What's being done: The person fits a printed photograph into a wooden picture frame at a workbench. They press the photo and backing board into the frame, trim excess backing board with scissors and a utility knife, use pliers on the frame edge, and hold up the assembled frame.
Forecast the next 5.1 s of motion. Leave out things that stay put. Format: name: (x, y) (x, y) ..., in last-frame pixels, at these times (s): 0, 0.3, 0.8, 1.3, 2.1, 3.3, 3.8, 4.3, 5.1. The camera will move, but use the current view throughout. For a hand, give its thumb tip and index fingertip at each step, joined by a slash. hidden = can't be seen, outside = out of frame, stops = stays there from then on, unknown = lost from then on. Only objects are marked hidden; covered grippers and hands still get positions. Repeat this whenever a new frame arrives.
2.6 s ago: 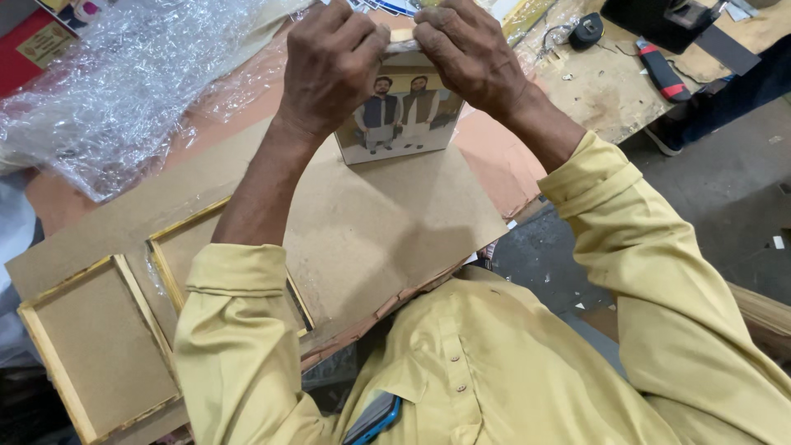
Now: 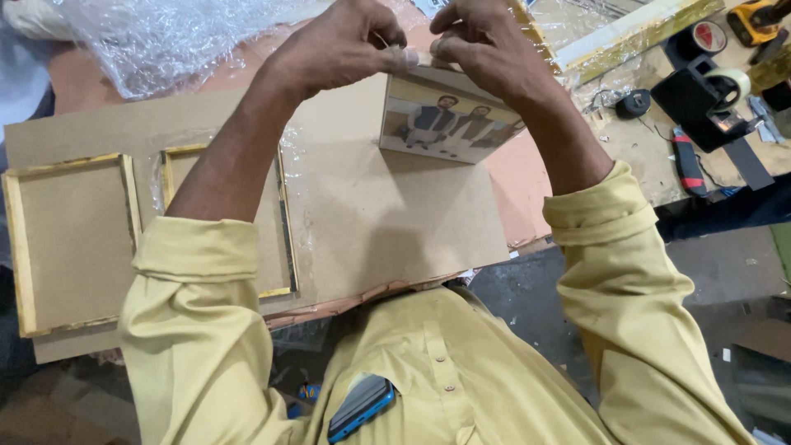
wooden frame with photo of two men: (452, 114) (453, 114) (452, 115) (457, 112) (466, 109) (477, 159) (484, 158) (488, 157) (490, 153)
left hand: (403, 65)/(389, 58) (408, 21)/(393, 41) (419, 33)/(406, 25) (412, 63)/(402, 53) (436, 23)/(434, 19) (413, 146)/(410, 132) (410, 153)/(415, 152) (415, 170)/(415, 151) (402, 152)/(400, 143)
right hand: (446, 44)/(439, 29) (433, 49)/(435, 18) (435, 53)/(434, 22) (442, 62)/(436, 38) (450, 68)/(455, 66) (436, 158)/(449, 149) (435, 164)/(456, 149) (442, 171)/(458, 145) (436, 156)/(456, 130)

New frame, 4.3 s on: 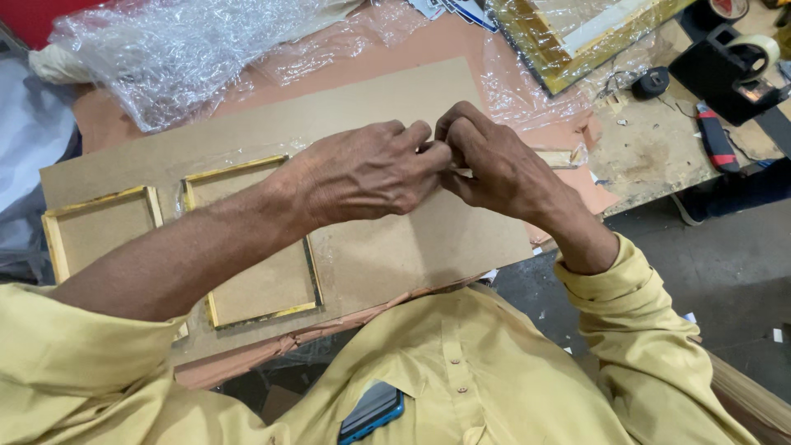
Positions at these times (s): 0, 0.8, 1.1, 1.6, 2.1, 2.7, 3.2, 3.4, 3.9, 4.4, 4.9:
wooden frame with photo of two men: (494, 156) (495, 151) (459, 157) (449, 154) (427, 152) (415, 214) (439, 199) (439, 199) (439, 199) (439, 199) hidden
left hand: (413, 175)/(412, 155) (397, 158)/(395, 149) (377, 171)/(384, 155) (360, 165)/(386, 153) unknown
right hand: (442, 174)/(455, 145) (434, 158)/(451, 130) (424, 160)/(445, 130) (422, 174)/(440, 138) (423, 163)/(417, 133) (393, 301)/(390, 282) (550, 370)/(524, 341) (621, 362)/(589, 344) (694, 399)/(691, 387) (699, 345)/(706, 351) (612, 342)/(618, 360)

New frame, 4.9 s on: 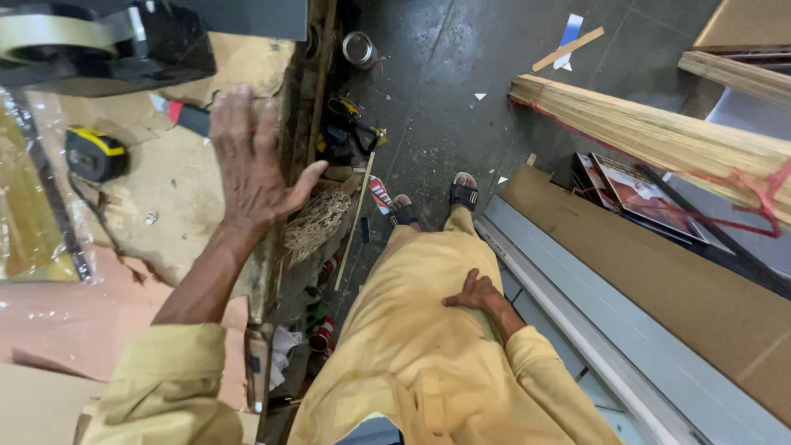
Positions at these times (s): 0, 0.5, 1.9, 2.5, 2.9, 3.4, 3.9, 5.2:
left hand: (325, 163)/(268, 103) (302, 169)/(277, 117) (282, 183)/(249, 136) (277, 234)/(242, 199) (276, 233)/(249, 199) (270, 235)/(253, 203) (259, 244)/(254, 215) (231, 246)/(252, 229)
right hand: (434, 300)/(476, 266) (429, 275)/(468, 257) (428, 267)/(456, 260) (436, 274)/(462, 268) (438, 268)/(464, 264) (438, 266)/(465, 264) (448, 264)/(472, 264) (457, 258)/(481, 259)

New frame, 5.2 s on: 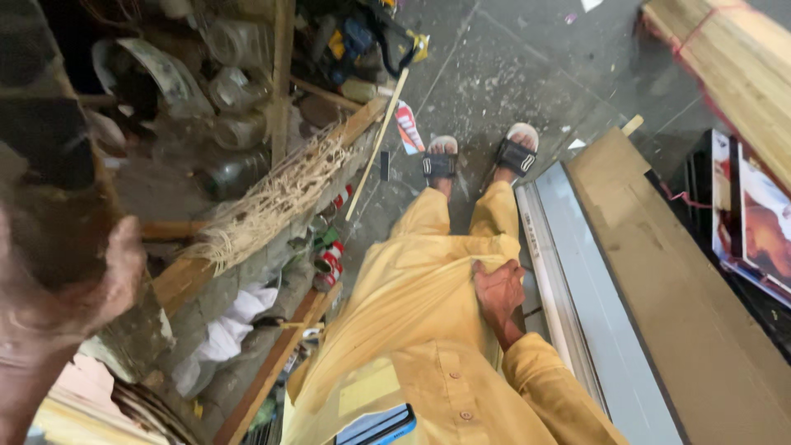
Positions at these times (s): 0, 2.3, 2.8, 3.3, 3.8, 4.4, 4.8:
green-handled pliers: hidden hidden outside (475, 172) (387, 398) (233, 441) outside
left hand: (99, 250)/(117, 237) outside outside (438, 149)/(437, 138) (386, 410)/(387, 381) outside outside
right hand: (473, 259)/(508, 263) (523, 130)/(555, 114) (503, 161)/(533, 161) (462, 248)/(499, 229) (345, 376)/(351, 355) (224, 442)/(229, 418) outside

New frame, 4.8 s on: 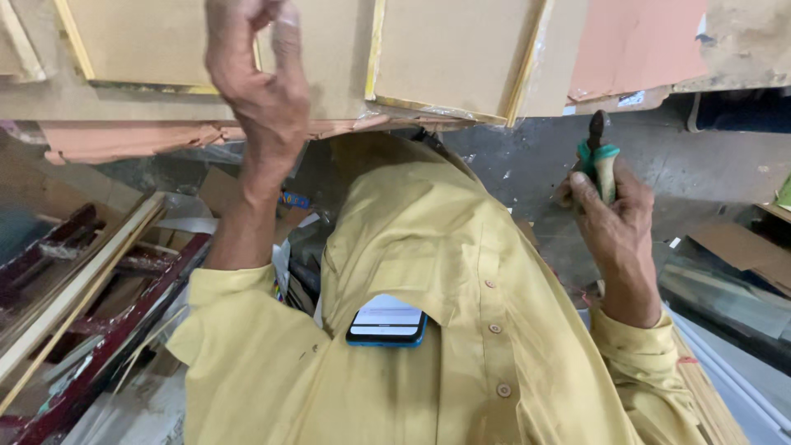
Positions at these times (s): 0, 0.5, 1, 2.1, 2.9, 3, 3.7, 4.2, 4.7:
wooden frame with photo of two men: (457, 44) (457, 44) (452, 37) (466, 32) outside outside outside outside outside
green-handled pliers: (598, 158) (531, 139) (616, 171) (534, 142) outside outside hidden (788, 23) outside
left hand: (296, 8)/outside (380, 119)/(373, 72) (395, 112)/(391, 95) (393, 113)/(401, 80) outside outside outside outside outside
right hand: (575, 175)/(576, 165) (519, 169)/(521, 160) (594, 175)/(597, 161) (538, 163)/(543, 131) outside outside outside (761, 3)/outside unknown

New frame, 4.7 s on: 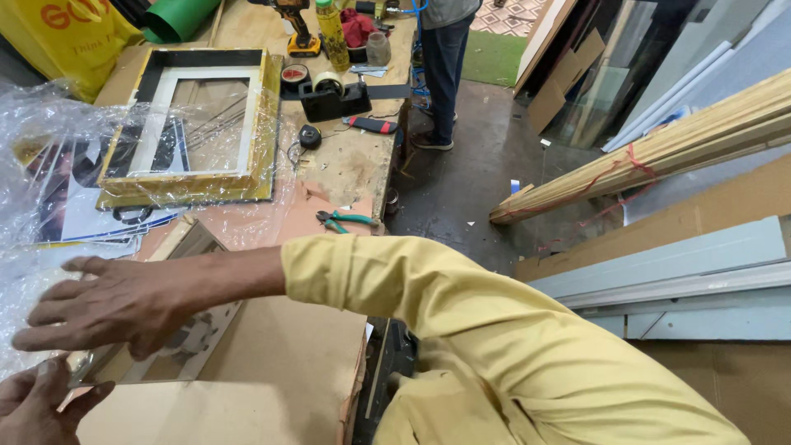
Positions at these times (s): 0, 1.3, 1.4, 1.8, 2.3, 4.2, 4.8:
wooden frame with photo of two men: (171, 315) (159, 315) (161, 315) (155, 321) (152, 319) (177, 299) (186, 301)
right hand: (116, 360)/(12, 336) (90, 313)/(82, 311) (88, 311)/(83, 309) (89, 312)/(89, 308) (78, 309)/(104, 301) (192, 204)/(187, 202) (180, 227)/(184, 219)

